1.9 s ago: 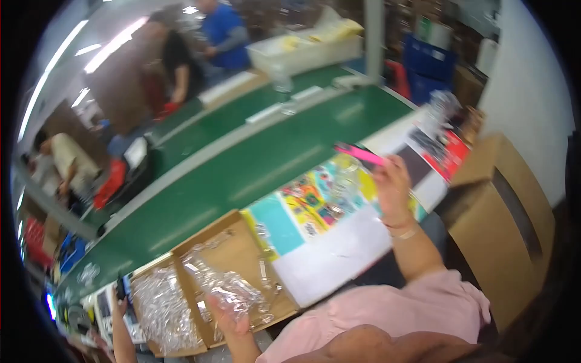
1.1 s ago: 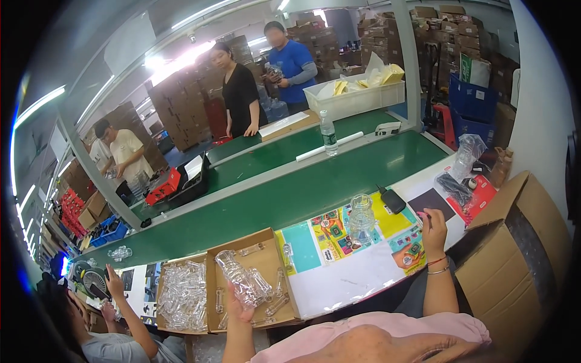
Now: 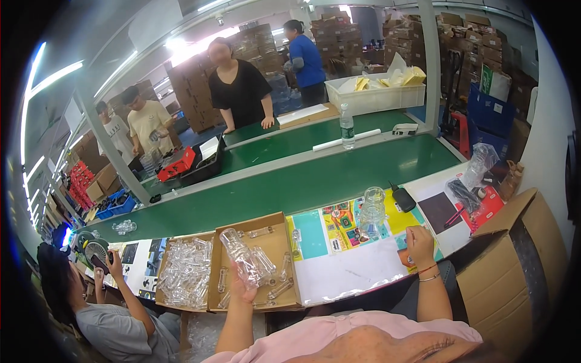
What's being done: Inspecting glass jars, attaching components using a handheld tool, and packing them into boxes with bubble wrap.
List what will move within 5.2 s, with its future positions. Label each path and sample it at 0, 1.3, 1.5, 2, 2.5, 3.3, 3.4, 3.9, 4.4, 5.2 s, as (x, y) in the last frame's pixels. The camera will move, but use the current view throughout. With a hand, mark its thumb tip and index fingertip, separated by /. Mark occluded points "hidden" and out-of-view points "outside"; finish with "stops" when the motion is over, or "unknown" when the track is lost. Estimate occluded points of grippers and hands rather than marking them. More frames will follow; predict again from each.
clear jar-shaped figure body: (244, 257) (232, 267) (234, 271) (245, 274) (283, 265) (309, 256) (305, 259) (308, 286) (331, 330) (321, 292)
clear rod-shaped arm piece: (297, 240) (297, 240) (296, 233) (315, 236) (340, 250) (348, 264) (344, 266) (346, 294) (345, 298) (344, 304)
left hand: (233, 261)/(247, 254) (213, 273)/(229, 256) (212, 275)/(235, 258) (221, 274)/(243, 255) (279, 271)/(268, 246) (324, 261)/(290, 240) (323, 265)/(289, 243) (312, 310)/(294, 264) (329, 346)/(342, 305) (303, 286)/(324, 281)
right hand: (409, 232)/(410, 228) (317, 241)/(318, 231) (298, 241)/(302, 229) (316, 242)/(314, 229) (348, 238)/(333, 235) (347, 268)/(346, 254) (347, 271)/(347, 257) (349, 293)/(347, 276) (359, 310)/(325, 301) (333, 263)/(314, 277)

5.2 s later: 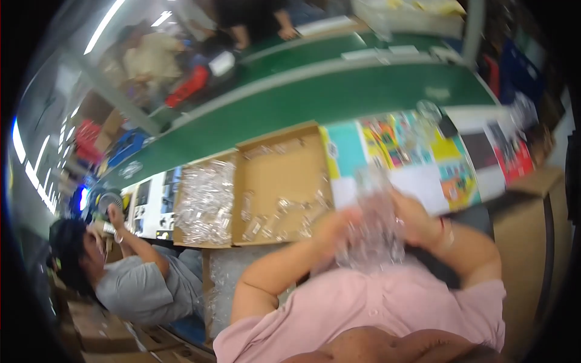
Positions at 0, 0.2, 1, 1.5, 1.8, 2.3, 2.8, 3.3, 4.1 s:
clear jar-shaped figure body: (373, 220) (363, 202) (387, 301) (358, 226) (312, 176) (297, 100) (280, 103) stops
clear rod-shaped arm piece: (399, 238) (398, 223) hidden hidden hidden (309, 99) (293, 107) stops
clear rod-shaped arm piece: hidden hidden hidden hidden hidden hidden hidden (218, 156) (272, 176)
left hand: (353, 210)/(372, 205) (342, 188)/(366, 184) (361, 308)/(392, 278) (353, 251)/(367, 213) (289, 200)/(279, 178) (284, 188)/(284, 167) (209, 170)/(202, 169) (218, 162)/(223, 161) (263, 180)/(263, 175)
right hand: (387, 186)/(363, 199) (384, 160)/(352, 180) (408, 291)/(374, 284) (431, 192)/(382, 178) (357, 171)/(345, 175) (312, 97)/(318, 96) (358, 167)/(349, 148) (395, 206)/(391, 192) (410, 211)/(407, 202)

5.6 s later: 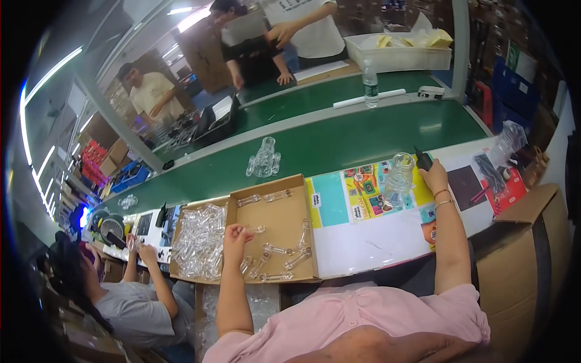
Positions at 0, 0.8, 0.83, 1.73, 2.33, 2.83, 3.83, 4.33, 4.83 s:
clear rod-shaped arm piece: (251, 231) (349, 232) (348, 233) (357, 241) (358, 241) (358, 242) (354, 251) (348, 259) (352, 251)
black glue bottle: (424, 162) (427, 190) (426, 190) (397, 241) (397, 245) (399, 243) (392, 280) (394, 284) (389, 286)
left hand: (245, 229)/(243, 224) (343, 243)/(334, 229) (344, 245)/(335, 230) (351, 261)/(338, 247) (351, 264)/(337, 250) (351, 265)/(339, 253) (348, 264)/(342, 246) (348, 273)/(348, 251) (346, 266)/(340, 248)
right hand: (424, 170)/(434, 165) (443, 188)/(432, 176) (445, 189)/(432, 177) (406, 244)/(423, 211) (401, 249)/(421, 217) (401, 244)/(421, 213) (386, 297)/(413, 276) (390, 307)/(423, 283) (392, 298)/(416, 290)

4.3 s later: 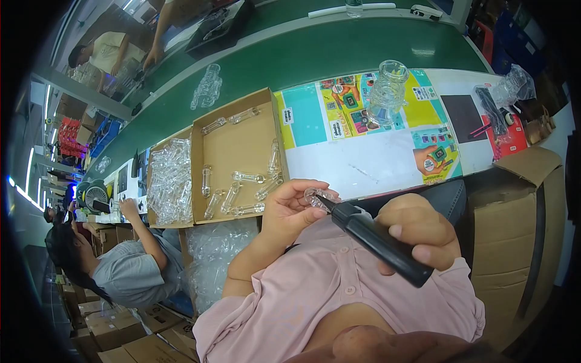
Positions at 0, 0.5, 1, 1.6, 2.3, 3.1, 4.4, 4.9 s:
clear rod-shaped arm piece: (321, 196) (327, 185) (311, 179) (313, 99) (310, 103) stops
clear rod-shaped arm piece: (244, 115) (244, 115) (244, 115) (244, 115) (244, 115) (261, 125) (362, 160) (350, 159)
black glue bottle: (381, 243) (375, 246) (396, 151) (429, 122) (444, 131) (434, 134) (419, 167) (422, 172)
left hand: (323, 214)/(323, 185) (322, 203)/(311, 181) (315, 188)/(302, 166) (304, 93)/(300, 83) (185, 147)/(189, 146) (261, 136)/(253, 125) (342, 187)/(336, 167) (340, 183)/(342, 163)
right hand: (375, 271)/(421, 254) (378, 260)/(411, 261) (415, 147)/(410, 122) (447, 117)/(437, 107) (465, 122)/(453, 107) (458, 124)/(443, 108) (432, 171)/(449, 136) (429, 184)/(452, 143)

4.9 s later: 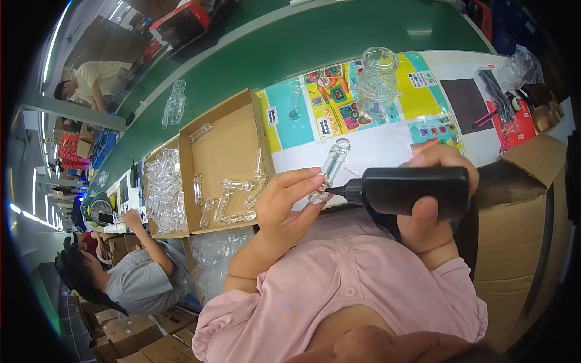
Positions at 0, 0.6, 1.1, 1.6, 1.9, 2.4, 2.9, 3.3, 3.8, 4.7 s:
clear rod-shaped arm piece: (330, 169) (319, 188) (319, 190) (328, 180) (319, 167) (317, 178) (296, 179) (300, 182) (292, 187) (332, 149)
black glue bottle: (409, 191) (399, 240) (391, 241) (381, 246) (396, 213) (462, 101) (432, 82) (409, 83) (416, 91) (414, 88)
left hand: (323, 195)/(319, 177) (325, 206)/(312, 172) (323, 207)/(309, 178) (320, 198)/(300, 179) (317, 191)/(306, 181) (304, 185)/(287, 165) (279, 171)/(277, 152) (282, 173)/(283, 158) (276, 178)/(278, 156) (336, 128)/(321, 86)
right hand: (416, 207)/(449, 152) (391, 274)/(442, 247) (386, 271)/(437, 249) (372, 263)/(419, 263) (392, 247)/(441, 193) (485, 106)/(478, 90) (434, 88)/(442, 80) (407, 98)/(417, 84) (405, 96)/(425, 81) (408, 95)/(420, 84)

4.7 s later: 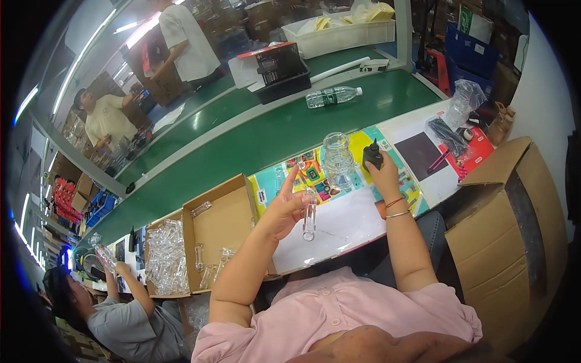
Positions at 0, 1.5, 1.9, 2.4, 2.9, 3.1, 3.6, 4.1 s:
clear rod-shaped arm piece: (310, 215) (271, 191) (272, 199) (251, 205) (216, 247) (226, 248) stops
black glue bottle: (372, 157) (366, 141) stops
water bottle with green label: (332, 96) (332, 96) (332, 96) (282, 82) (202, 104) (187, 108) (194, 109) (157, 123)
left hand: (308, 196)/(297, 169) (256, 182)/(263, 177) (258, 189)/(263, 184) (239, 199)/(242, 192) (206, 244)/(206, 238) (214, 245)/(215, 239) (215, 247)/(219, 244) (214, 245)/(217, 239)
right hand: (368, 164)/(377, 152) (387, 112)/(386, 101) (357, 103)/(350, 86) (344, 95)/(341, 86) (282, 79)/(276, 73) (258, 73)/(252, 68) (240, 80)/(233, 76) (218, 96)/(223, 89)

